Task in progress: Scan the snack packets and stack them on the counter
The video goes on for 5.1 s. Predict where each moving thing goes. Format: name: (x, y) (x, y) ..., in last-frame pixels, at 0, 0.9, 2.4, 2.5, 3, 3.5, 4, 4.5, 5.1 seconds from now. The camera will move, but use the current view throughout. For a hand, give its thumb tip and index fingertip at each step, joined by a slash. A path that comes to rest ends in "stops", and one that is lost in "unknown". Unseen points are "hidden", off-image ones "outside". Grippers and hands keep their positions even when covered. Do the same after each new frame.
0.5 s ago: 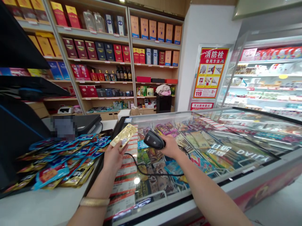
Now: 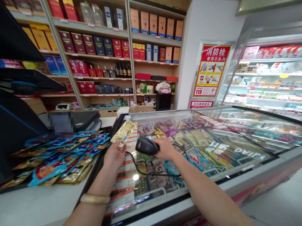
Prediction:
black barcode scanner: (147, 146) (161, 132) (168, 130) (167, 130) (166, 131) (164, 130) (154, 138) (150, 145) (151, 143)
gold snack packet: (124, 132) (140, 134) (151, 144) stops
blue snack packet: (49, 171) (49, 171) (49, 171) (49, 171) (75, 154) (99, 138) (130, 134) (134, 138) (135, 138)
left hand: (120, 141)/(119, 138) (133, 139)/(134, 137) unknown
right hand: (151, 153)/(151, 149) (164, 139)/(164, 136) (170, 137)/(171, 133) (170, 137)/(171, 133) (169, 137)/(169, 133) (167, 137)/(168, 134) (157, 147)/(156, 142) (155, 152)/(154, 148) (155, 150)/(154, 145)

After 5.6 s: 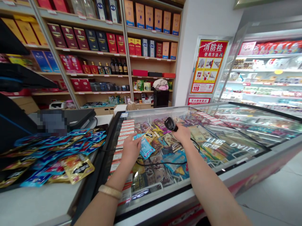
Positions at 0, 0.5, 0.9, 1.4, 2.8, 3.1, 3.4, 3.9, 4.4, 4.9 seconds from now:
black barcode scanner: (171, 124) (170, 125) (166, 127) (165, 126) (152, 134) (166, 123) (170, 124) (169, 125) (167, 125) (165, 125)
blue snack packet: (145, 148) (147, 154) stops
gold snack packet: (78, 168) (78, 168) (80, 170) (92, 145) (134, 132) (147, 138) (148, 142) stops
left hand: (139, 140)/(142, 140) (115, 146)/(109, 136) (86, 176)/(82, 165) (78, 150)/(81, 155) (131, 140)/(125, 141) (134, 143)/(134, 141) (139, 150)/(145, 145) (87, 135)/(84, 131) (58, 134)/(59, 139) (106, 131)/(103, 131)
right hand: (172, 131)/(174, 128) (171, 132)/(173, 128) (168, 133)/(170, 129) (166, 133)/(169, 129) (153, 142)/(151, 136) (167, 131)/(168, 126) (171, 130)/(173, 128) (170, 131)/(172, 128) (168, 131)/(170, 127) (166, 132)/(168, 128)

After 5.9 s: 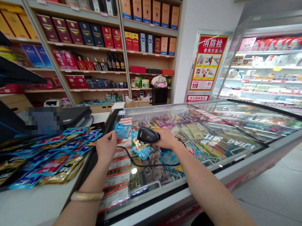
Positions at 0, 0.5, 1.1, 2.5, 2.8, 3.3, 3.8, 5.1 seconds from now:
black barcode scanner: (148, 136) (157, 126) (169, 122) (162, 124) (161, 124) (158, 125) (145, 139) (166, 122)
blue snack packet: (123, 131) (124, 129) (140, 135) stops
blue snack packet: hidden hidden hidden (62, 145) (68, 141) (118, 135) (123, 140) (145, 135)
left hand: (116, 132)/(119, 133) (120, 133)/(122, 131) (139, 142)/(141, 134) (56, 148)/(59, 145) (53, 144)/(56, 141) (108, 131)/(111, 131) (116, 134)/(117, 131) (129, 133)/(130, 128)
right hand: (151, 143)/(151, 138) (161, 133)/(160, 129) (170, 128)/(173, 125) (165, 131)/(166, 128) (165, 131)/(166, 127) (161, 132)/(160, 128) (151, 145)/(150, 141) (165, 128)/(168, 125)

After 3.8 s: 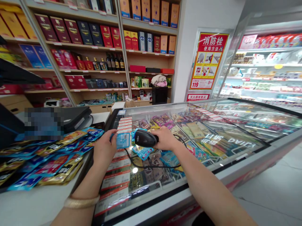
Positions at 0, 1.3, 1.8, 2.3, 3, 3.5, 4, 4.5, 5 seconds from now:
black barcode scanner: (145, 139) (166, 121) (163, 122) (161, 123) (151, 131) (150, 132) (164, 122) (162, 123) (161, 124)
blue snack packet: (123, 140) (145, 135) (145, 135) (145, 135) hidden hidden hidden hidden hidden
blue snack packet: hidden hidden hidden (112, 125) (129, 127) (131, 129) (148, 140) stops
gold snack packet: (73, 137) (73, 137) (73, 137) (73, 137) (73, 137) (73, 137) (73, 137) (73, 137) (78, 123)
left hand: (115, 134)/(117, 131) (129, 133)/(130, 127) (101, 132)/(100, 136) (102, 121)/(103, 126) (119, 132)/(119, 131) (122, 133)/(122, 131) (127, 137)/(127, 134) (91, 138)/(86, 138) (91, 135)/(82, 125)
right hand: (151, 145)/(150, 140) (165, 127)/(168, 125) (166, 129)/(167, 126) (164, 130)/(165, 127) (155, 138)/(152, 133) (154, 139)/(153, 134) (164, 129)/(166, 124) (164, 130)/(166, 126) (164, 130)/(165, 127)

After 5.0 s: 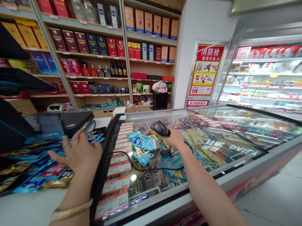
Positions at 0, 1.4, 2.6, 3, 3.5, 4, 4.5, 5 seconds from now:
black barcode scanner: (161, 129) (150, 137) (161, 129) (161, 128) (157, 131) (150, 138) (150, 139) (159, 130)
gold snack packet: (84, 128) (128, 137) (140, 138) stops
blue snack packet: hidden hidden hidden hidden (121, 134) (124, 136) (124, 136) (132, 136)
left hand: (94, 140)/(87, 130) (128, 144)/(121, 132) (100, 152)/(95, 149) (103, 145)/(99, 138) (120, 137)/(113, 132) (123, 139)/(119, 133) (124, 139)/(119, 133) (129, 141)/(127, 134)
right hand: (164, 136)/(165, 132) (154, 145)/(152, 141) (164, 135)/(165, 131) (163, 135)/(164, 132) (159, 138)/(159, 134) (154, 145)/(152, 142) (155, 146)/(152, 142) (162, 138)/(161, 133)

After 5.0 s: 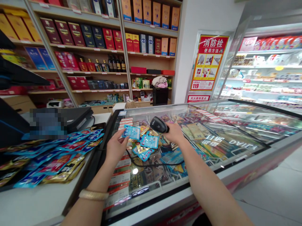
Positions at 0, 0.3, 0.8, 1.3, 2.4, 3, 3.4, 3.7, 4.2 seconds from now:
black barcode scanner: (159, 125) (162, 124) (160, 125) (159, 126) (151, 132) (154, 129) (159, 125) stops
blue snack packet: (131, 132) (134, 133) (126, 142) stops
blue snack packet: hidden hidden hidden hidden (124, 128) (129, 130) (136, 137) stops
left hand: (128, 136)/(127, 130) (128, 138)/(128, 133) (110, 142)/(108, 142) (110, 140)/(106, 133) (123, 133)/(119, 126) (127, 135)/(124, 127) (119, 139)/(120, 135) (100, 143)/(98, 140) (98, 139)/(92, 132)
right hand: (162, 133)/(161, 128) (164, 131)/(164, 126) (162, 132)/(163, 128) (161, 133)/(162, 128) (155, 140)/(152, 136) (157, 137)/(156, 132) (161, 133)/(161, 128) stops

